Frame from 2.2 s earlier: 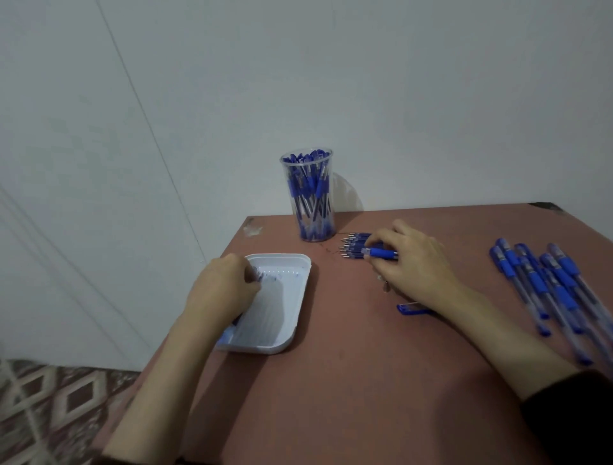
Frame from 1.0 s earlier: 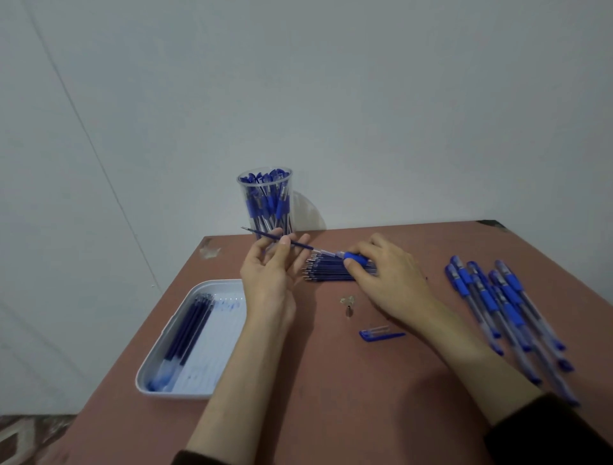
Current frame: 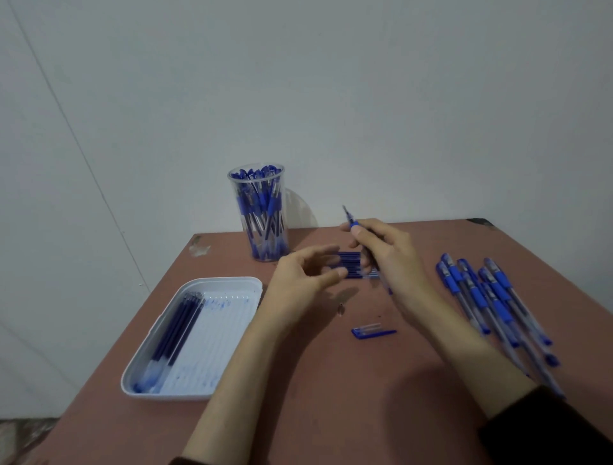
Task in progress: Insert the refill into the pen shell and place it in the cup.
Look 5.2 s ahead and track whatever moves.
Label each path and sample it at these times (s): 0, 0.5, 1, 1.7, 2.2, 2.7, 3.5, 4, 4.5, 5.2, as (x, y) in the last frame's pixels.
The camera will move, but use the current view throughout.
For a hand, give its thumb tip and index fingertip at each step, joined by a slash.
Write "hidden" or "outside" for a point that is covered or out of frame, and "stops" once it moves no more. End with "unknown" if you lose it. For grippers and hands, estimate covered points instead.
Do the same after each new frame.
clear pen with blue grip: (364, 244) (364, 242) (353, 253) (357, 251) (352, 255) (340, 247) (343, 252) (337, 253) (352, 265) (368, 250)
blue ink refill: (349, 215) (349, 218) (331, 245) (332, 243) hidden hidden hidden hidden hidden hidden
small silver pen tip: (340, 309) (336, 269) (316, 240) (318, 240) (321, 243) (322, 234) (317, 237) (316, 238) (324, 238) (339, 245)
clear pen cap with blue clip: (373, 332) (373, 332) (373, 332) (373, 332) (373, 332) (373, 332) (373, 332) (373, 332) (373, 332) (323, 272)
left hand: (345, 272)/(341, 246) (339, 269)/(341, 263) (320, 246)/(321, 236) (320, 247)/(320, 238) (326, 251)/(321, 229) (325, 240)/(327, 235) (329, 239)/(325, 238) (326, 243)/(327, 247) (333, 248)/(338, 248) (326, 276)/(326, 268)
right hand: (354, 228)/(341, 230) (354, 230)/(343, 234) (340, 252)/(331, 250) (345, 249)/(338, 248) (335, 252)/(327, 246) (334, 243)/(340, 242) (326, 250)/(335, 248) (329, 249)/(332, 254) (336, 246)/(338, 251) (359, 250)/(350, 248)

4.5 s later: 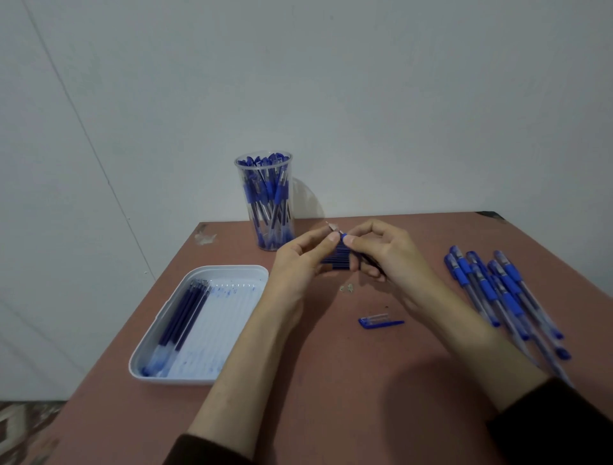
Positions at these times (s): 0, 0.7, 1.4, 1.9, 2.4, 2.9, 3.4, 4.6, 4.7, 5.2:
clear pen with blue grip: (360, 254) (376, 240) (370, 252) (375, 256) (385, 253) (375, 251) (360, 223) (267, 174) (267, 184) hidden
small silver pen tip: (332, 227) (347, 234) hidden hidden hidden hidden hidden hidden hidden hidden
clear pen cap with blue clip: (379, 321) (330, 262) (328, 257) (344, 250) (363, 249) (345, 241) (333, 215) (266, 151) hidden hidden
left hand: (341, 237)/(346, 237) (333, 266)/(333, 257) (331, 261)/(332, 251) (351, 263)/(354, 241) (334, 261)/(336, 234) (297, 246)/(304, 224) (284, 241)/(291, 215) (285, 240)/(291, 216) (285, 240)/(291, 216) (343, 262)/(349, 256)
right hand: (344, 235)/(346, 240) (367, 240)/(358, 238) (358, 251)/(347, 247) (332, 248)/(354, 268) (343, 242)/(369, 258) (359, 248)/(357, 245) (366, 224)/(348, 211) (277, 159)/(263, 140) (276, 156)/(261, 154) (348, 192)/(339, 193)

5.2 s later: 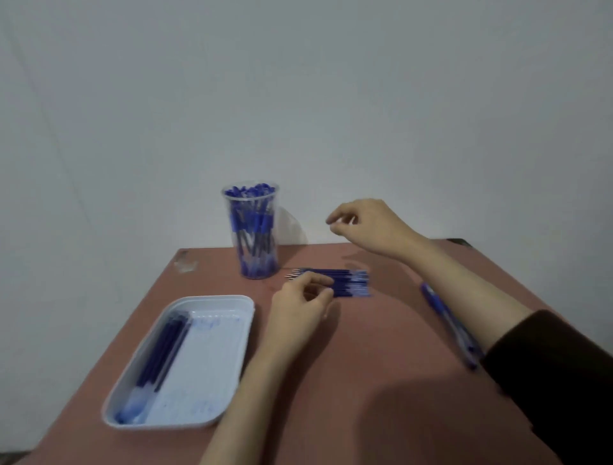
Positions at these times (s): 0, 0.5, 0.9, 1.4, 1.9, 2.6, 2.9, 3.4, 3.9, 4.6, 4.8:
clear pen with blue grip: (498, 319) (498, 319) (506, 319) (367, 285) (367, 291) (384, 281) (367, 296) (352, 299) (360, 277) (378, 272) (383, 272)
clear pen cap with blue clip: hidden (475, 287) (472, 286) (331, 277) (326, 278) (364, 344) stops
small silver pen tip: hidden hidden hidden hidden hidden (352, 266) (336, 258) (321, 261) (339, 252) (327, 284) (338, 320)
left hand: (329, 292)/(335, 286) (347, 311)/(358, 312) (347, 308)/(356, 309) (322, 278)/(319, 257) (329, 277)/(336, 267) (357, 328)/(355, 331) (338, 268)/(352, 269) (323, 264)/(335, 263) (312, 258)/(312, 251) (329, 290)/(327, 273) (341, 325)/(348, 300)
right hand: (333, 223)/(324, 224) (487, 290)/(482, 288) (474, 286)/(488, 288) (339, 283)/(329, 278) (335, 278)/(325, 276) (360, 276)/(356, 271) (349, 274)/(335, 283) (335, 275)/(318, 289) (347, 262)/(337, 265) (364, 266)/(359, 265) (368, 264)/(364, 262)

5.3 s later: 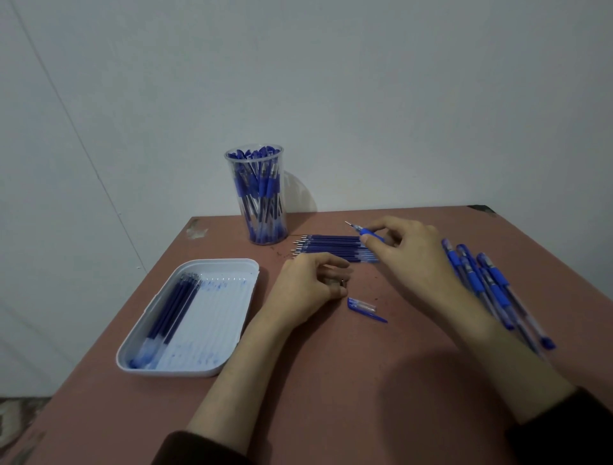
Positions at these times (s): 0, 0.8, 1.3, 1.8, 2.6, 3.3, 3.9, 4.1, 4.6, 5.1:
clear pen with blue grip: (376, 237) (336, 263) (374, 241) (406, 225) (398, 225) (342, 258) (346, 257) (345, 258) (346, 257) (366, 245)
blue ink refill: (353, 226) (305, 258) (310, 235) (332, 202) (343, 234) (333, 235) (333, 235) (333, 235) (333, 235) hidden
blue ink refill: hidden hidden hidden hidden hidden hidden (203, 297) (197, 292) (218, 255) (297, 220)
left hand: (346, 289)/(351, 264) (304, 255)/(308, 254) (267, 232)/(266, 224) (304, 203)/(314, 195) (308, 222)/(322, 228) (236, 257)/(238, 257) (198, 300)/(183, 302) (207, 300)/(184, 305) (210, 262)/(204, 279) (299, 216)/(289, 213)
right hand: (364, 232)/(360, 232) (321, 267)/(308, 252) (372, 247)/(357, 238) (399, 224)/(390, 218) (392, 225)/(383, 218) (334, 263)/(322, 254) (343, 264)/(331, 254) (341, 264)/(330, 255) (342, 262)/(332, 253) (360, 246)/(350, 237)

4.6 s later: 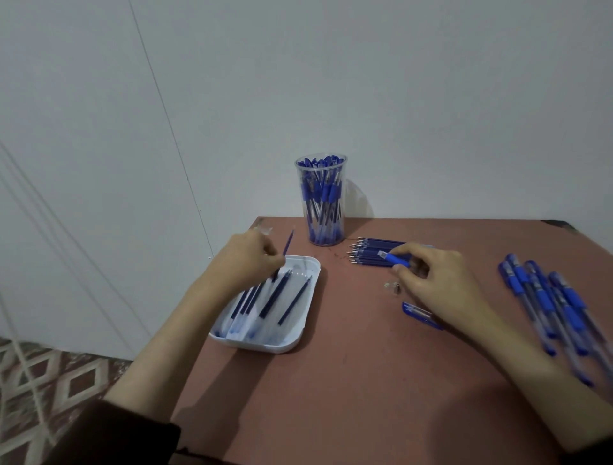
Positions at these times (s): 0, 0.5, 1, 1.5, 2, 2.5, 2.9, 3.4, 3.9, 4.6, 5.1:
clear pen with blue grip: (402, 263) (424, 252) (421, 249) (436, 246) (430, 238) (425, 250) (413, 250) (408, 247) (409, 245) (411, 246) (431, 243)
small silver pen tip: (397, 289) (397, 289) (397, 289) (397, 289) (387, 236) (392, 237) (388, 234) (385, 228) (387, 226) (387, 227) (413, 224)
blue ink refill: (284, 251) (357, 224) (360, 224) (418, 195) (411, 219) hidden hidden hidden hidden hidden hidden
left hand: (278, 256)/(273, 271) (359, 221)/(350, 218) (372, 224)/(363, 221) (404, 261)/(405, 246) (392, 243)/(393, 238) (393, 238)/(396, 233) (393, 234)/(383, 213) (396, 227)/(381, 208) (396, 226)/(380, 205) (400, 232)/(373, 212) (422, 270)/(412, 242)
right hand: (398, 267)/(388, 258) (418, 254)/(407, 244) (414, 251)/(402, 240) (428, 231)/(416, 224) (425, 236)/(415, 229) (414, 249)/(401, 242) (403, 247)/(391, 242) (400, 244)/(389, 238) (403, 241)/(390, 237) (406, 243)/(392, 240) (425, 237)/(415, 236)

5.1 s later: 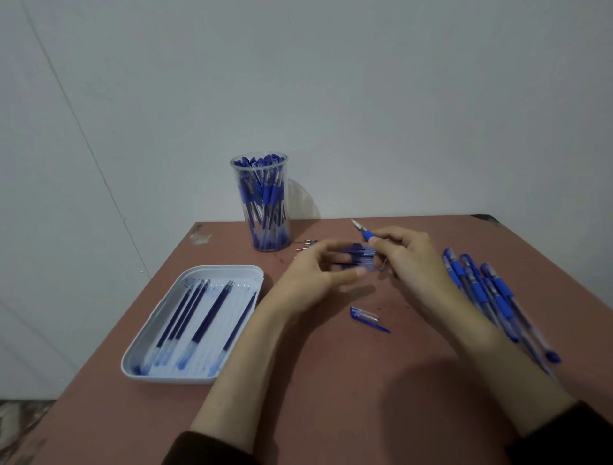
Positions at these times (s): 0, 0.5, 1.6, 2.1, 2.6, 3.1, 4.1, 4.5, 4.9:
clear pen with blue grip: (375, 244) (385, 245) (377, 255) (375, 260) (358, 252) (262, 110) (255, 176) hidden hidden
clear pen cap with blue clip: (368, 318) (330, 257) (338, 260) (339, 263) (331, 244) (271, 66) hidden hidden hidden
small silver pen tip: (357, 225) (351, 242) hidden hidden hidden hidden hidden hidden hidden
clear pen with blue grip: (517, 311) (517, 311) (517, 311) (517, 311) (517, 311) hidden hidden hidden (535, 316)
left hand: (368, 272)/(358, 244) (340, 261)/(339, 251) (348, 264)/(352, 254) (348, 265)/(352, 255) (331, 231)/(323, 207) (283, 199)/(244, 166) (283, 199)/(236, 164) (332, 245)/(337, 226) (362, 271)/(375, 259)
right hand: (370, 238)/(360, 238) (373, 244)/(361, 238) (366, 258)/(354, 251) (364, 257)/(354, 251) (350, 251)/(335, 239) (263, 99)/(265, 90) (249, 143)/(244, 153) (371, 223)/(364, 219) (499, 274)/(495, 275)

